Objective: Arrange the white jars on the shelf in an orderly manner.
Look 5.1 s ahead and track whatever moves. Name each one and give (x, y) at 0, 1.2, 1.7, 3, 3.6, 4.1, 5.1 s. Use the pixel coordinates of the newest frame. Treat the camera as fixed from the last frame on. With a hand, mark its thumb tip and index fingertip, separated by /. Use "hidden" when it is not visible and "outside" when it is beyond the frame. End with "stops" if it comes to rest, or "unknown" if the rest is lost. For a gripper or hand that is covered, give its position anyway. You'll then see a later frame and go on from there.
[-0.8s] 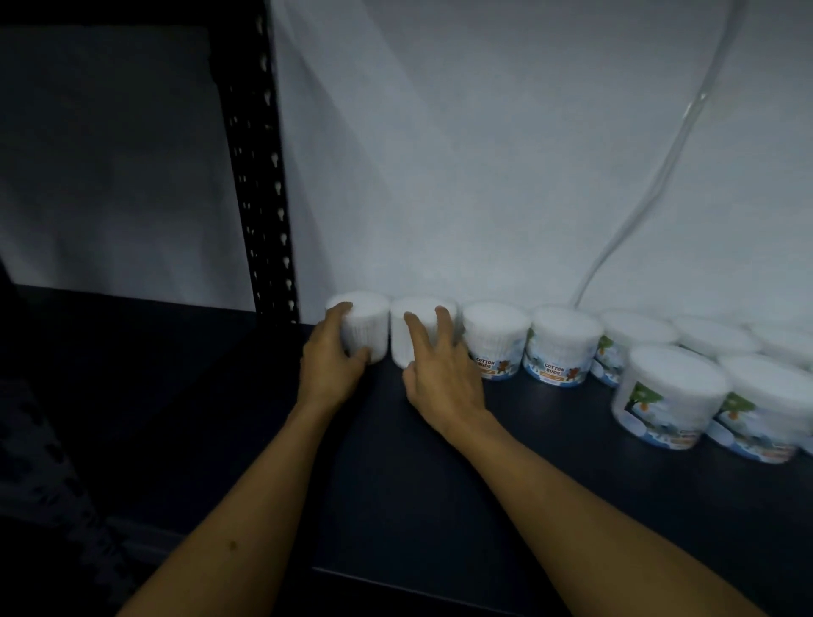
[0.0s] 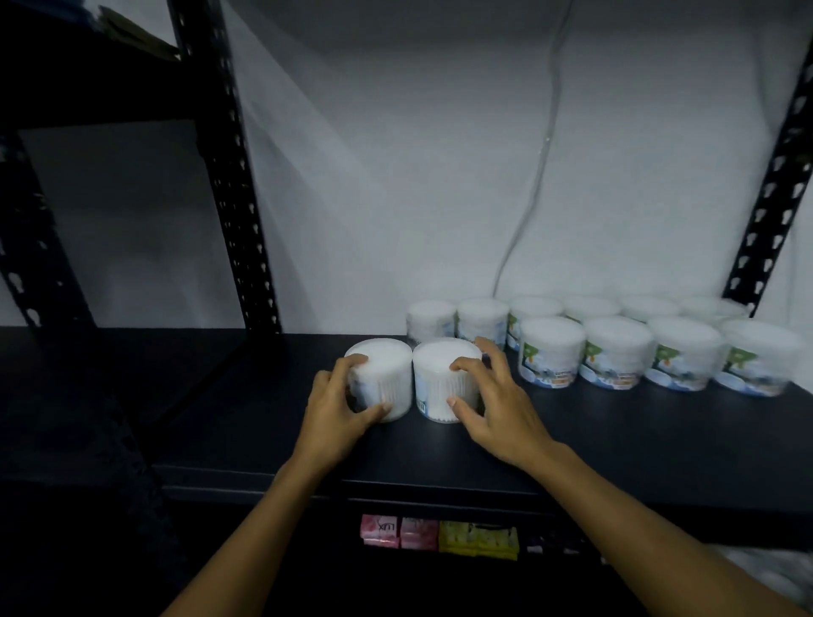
white cotton bud jar: (380, 379) (419, 354) (419, 352) (433, 349) (433, 349) (433, 349) (433, 361)
white cotton bud jar: (446, 379) (473, 356) (474, 357) (486, 349) (486, 348) (486, 349) (495, 362)
left hand: (387, 407)/(368, 360) (414, 376)/(398, 333) (414, 372)/(397, 332) (414, 364)/(409, 331) (414, 363)/(410, 329) (415, 363)/(409, 330) (413, 444)/(406, 421)
right hand: (454, 399)/(455, 368) (504, 371)/(483, 343) (481, 375)/(495, 347) (504, 359)/(498, 339) (506, 361)/(497, 339) (506, 365)/(496, 339) (567, 457)/(559, 429)

